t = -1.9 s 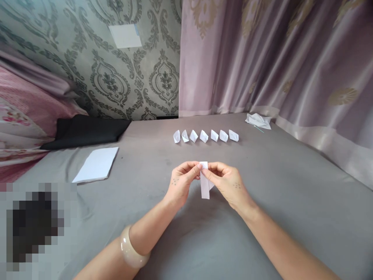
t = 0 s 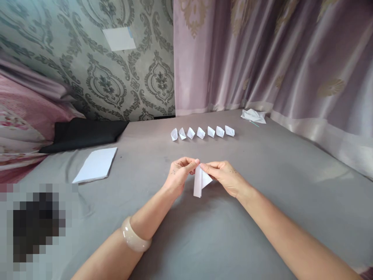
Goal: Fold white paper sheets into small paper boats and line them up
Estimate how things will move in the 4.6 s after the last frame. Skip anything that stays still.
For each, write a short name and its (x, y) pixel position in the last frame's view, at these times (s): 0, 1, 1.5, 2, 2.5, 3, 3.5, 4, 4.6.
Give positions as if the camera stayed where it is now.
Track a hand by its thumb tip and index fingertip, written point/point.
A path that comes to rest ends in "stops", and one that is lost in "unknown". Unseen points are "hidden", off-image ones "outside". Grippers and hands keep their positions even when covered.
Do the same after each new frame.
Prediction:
folded white paper: (200, 180) (214, 181) (202, 156) (206, 158) (199, 160) (205, 164) (205, 168) (205, 169) (201, 165)
left hand: (201, 161)/(197, 168) (203, 171)/(213, 164) (207, 169)/(204, 159) (204, 165)/(203, 158) (196, 156)/(199, 157) (201, 162)/(206, 161) (200, 162)/(204, 160) (201, 161)/(204, 160) (199, 159)/(201, 159)
right hand: (201, 165)/(197, 173) (210, 164)/(211, 165) (212, 158)/(204, 156) (205, 163)/(203, 163) (206, 162)/(205, 158) (206, 161)/(203, 161) (207, 163)/(204, 162) (210, 163)/(201, 162) (210, 170)/(200, 167)

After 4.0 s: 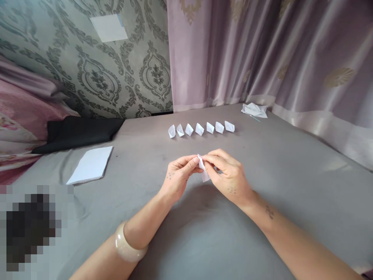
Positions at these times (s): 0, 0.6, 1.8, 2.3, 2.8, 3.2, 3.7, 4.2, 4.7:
folded white paper: (203, 168) (200, 163) (198, 161) (199, 161) (206, 177) (206, 184) (202, 187) (197, 185) (207, 168)
left hand: (199, 159)/(202, 158) (197, 157)/(199, 157) (199, 158)/(200, 160) (199, 159)/(197, 160) (202, 161)/(202, 164) (199, 163)/(194, 171) (196, 163)/(191, 173) (196, 157)/(185, 172) (203, 166)/(203, 171)
right hand: (208, 162)/(199, 160) (209, 169)/(198, 166) (205, 164)/(195, 158) (203, 163)/(196, 159) (205, 161)/(202, 169) (201, 165)/(203, 173) (196, 166)/(202, 177) (195, 167)/(198, 177) (209, 154)/(208, 164)

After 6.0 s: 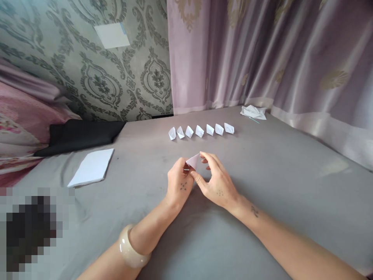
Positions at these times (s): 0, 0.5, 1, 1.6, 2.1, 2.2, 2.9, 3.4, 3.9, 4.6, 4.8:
folded white paper: (194, 161) (200, 163) (195, 166) (195, 167) (200, 172) (200, 173) (204, 173) (201, 170) (199, 171) stops
left hand: (190, 172)/(193, 168) (193, 170)/(195, 169) (189, 172)/(198, 159) (194, 168)/(197, 160) (202, 168)/(198, 160) (203, 168)/(198, 160) (204, 168)/(205, 169) (198, 163)/(202, 167) (198, 165)/(199, 168) (189, 169)/(193, 168) (192, 169)/(194, 172)
right hand: (194, 172)/(199, 152) (203, 168)/(203, 176) (205, 171)/(203, 178) (207, 171)/(205, 176) (204, 159)/(199, 163) (204, 160)/(199, 164) (206, 159)/(202, 165) (202, 165)/(197, 165) (201, 166)/(199, 170) stops

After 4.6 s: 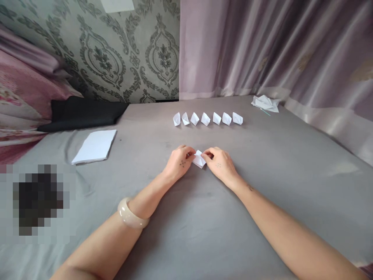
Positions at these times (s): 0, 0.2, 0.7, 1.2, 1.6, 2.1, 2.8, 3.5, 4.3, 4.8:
left hand: (192, 156)/(196, 156) (195, 156)/(197, 160) (188, 161)/(195, 162) (179, 166)/(195, 162) (179, 165)/(195, 164) (185, 169)/(199, 165) (198, 165)/(194, 163) (191, 159)/(192, 162) (191, 157)/(190, 161) (192, 157)/(198, 154)
right hand: (204, 155)/(202, 157) (204, 155)/(203, 157) (209, 160)/(201, 161) (209, 173)/(199, 163) (208, 173)/(197, 166) (209, 175)/(198, 167) (210, 167)/(201, 165) (208, 156)/(206, 161) (207, 156)/(208, 162) (207, 156)/(210, 161)

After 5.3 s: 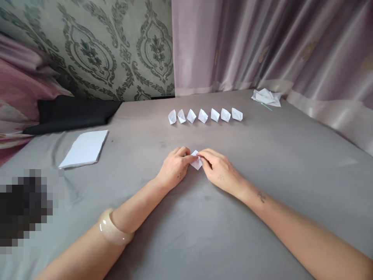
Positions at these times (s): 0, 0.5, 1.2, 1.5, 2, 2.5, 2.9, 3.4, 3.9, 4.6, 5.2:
folded white paper: (196, 160) (193, 158) (194, 158) (196, 157) (194, 157) (194, 160) (197, 162) (198, 149) (198, 156) (194, 158) (194, 157)
left hand: (189, 159)/(198, 160) (184, 158)/(187, 158) (186, 158)/(188, 161) (186, 157)/(187, 161) (186, 158)/(186, 163) (184, 158)/(185, 161) (191, 161)/(189, 161) (200, 156)/(198, 154) (192, 157)/(193, 158) (187, 162)/(188, 165) (186, 159)/(186, 162)
right hand: (206, 158)/(195, 158) (195, 167)/(193, 158) (194, 169)/(192, 156) (192, 170)/(190, 155) (192, 166)/(193, 154) (195, 156)/(194, 154) (199, 159)/(196, 156) (202, 154)/(205, 153) (203, 157)/(199, 158) (202, 162)/(199, 164) (201, 156)/(202, 162)

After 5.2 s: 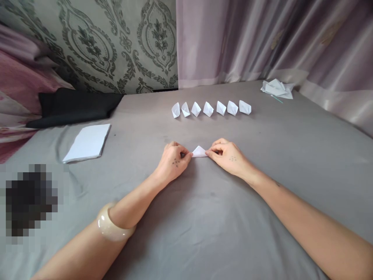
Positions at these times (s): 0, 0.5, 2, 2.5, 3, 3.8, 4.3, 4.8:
folded white paper: (199, 152) (199, 152) (197, 152) (199, 151) (201, 153) (206, 148) (209, 152) (209, 166)
left hand: (191, 154)/(190, 158) (192, 155)/(190, 158) (184, 163)/(190, 163) (195, 153)/(191, 160) (200, 156)/(197, 154) (205, 152)/(202, 154) (203, 152)/(205, 156) (206, 161)/(204, 168)
right hand: (206, 152)/(207, 157) (205, 152)/(210, 159) (200, 166)/(198, 155) (205, 155)/(208, 161) (204, 155)/(203, 156) (210, 152)/(212, 151) (212, 153)/(208, 154) (214, 166)/(209, 166)

